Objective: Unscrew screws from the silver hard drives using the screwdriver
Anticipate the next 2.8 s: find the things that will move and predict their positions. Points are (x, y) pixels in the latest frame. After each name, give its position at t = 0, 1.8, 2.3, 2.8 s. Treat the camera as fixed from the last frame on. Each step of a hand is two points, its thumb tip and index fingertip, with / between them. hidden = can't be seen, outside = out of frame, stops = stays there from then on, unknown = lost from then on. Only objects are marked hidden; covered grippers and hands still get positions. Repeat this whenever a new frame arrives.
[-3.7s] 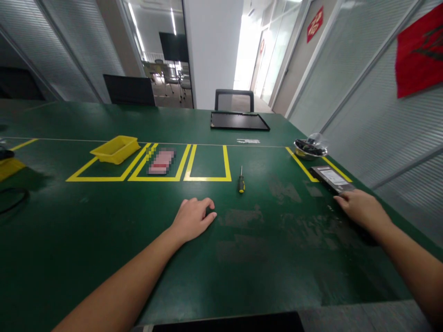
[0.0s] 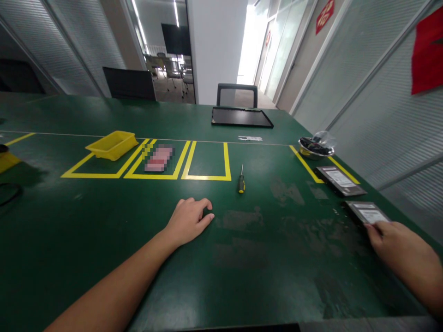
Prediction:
right hand: (365, 225)/(374, 238) (393, 220)/(402, 232) unknown

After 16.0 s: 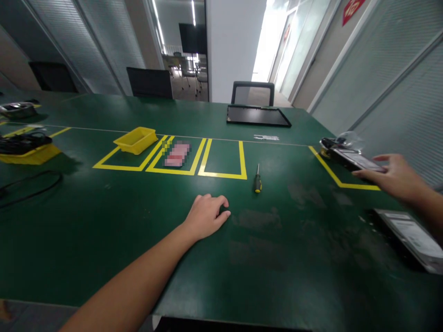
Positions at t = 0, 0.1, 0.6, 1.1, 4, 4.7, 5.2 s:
silver hard drive with white label: (341, 164) (338, 162) (234, 212) (231, 230) (239, 226) stops
silver hard drive with white label: (414, 240) (414, 240) (414, 240) (414, 240) (394, 224) (407, 229) (411, 228)
left hand: (230, 212)/(227, 208) (230, 211)/(227, 208) (223, 200)/(219, 195) (222, 205)/(225, 200) (231, 208)/(234, 195) stops

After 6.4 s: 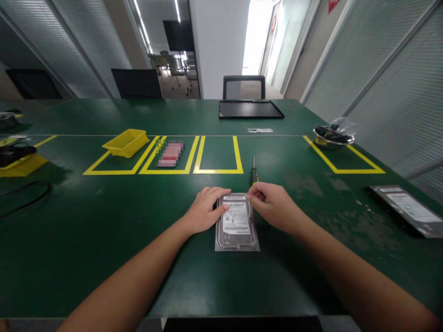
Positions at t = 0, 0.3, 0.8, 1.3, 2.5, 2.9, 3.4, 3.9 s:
left hand: (227, 205)/(231, 193) (228, 202)/(232, 195) (233, 205)/(234, 204) (228, 202)/(232, 200) (215, 186)/(219, 186) (215, 188)/(219, 188) (217, 191)/(219, 191) (220, 194)/(222, 195)
right hand: (251, 197)/(251, 202) (238, 201)/(237, 204) (236, 203)/(235, 207) (238, 201)/(231, 205) (231, 218)/(226, 195) (232, 222)/(227, 198) stops

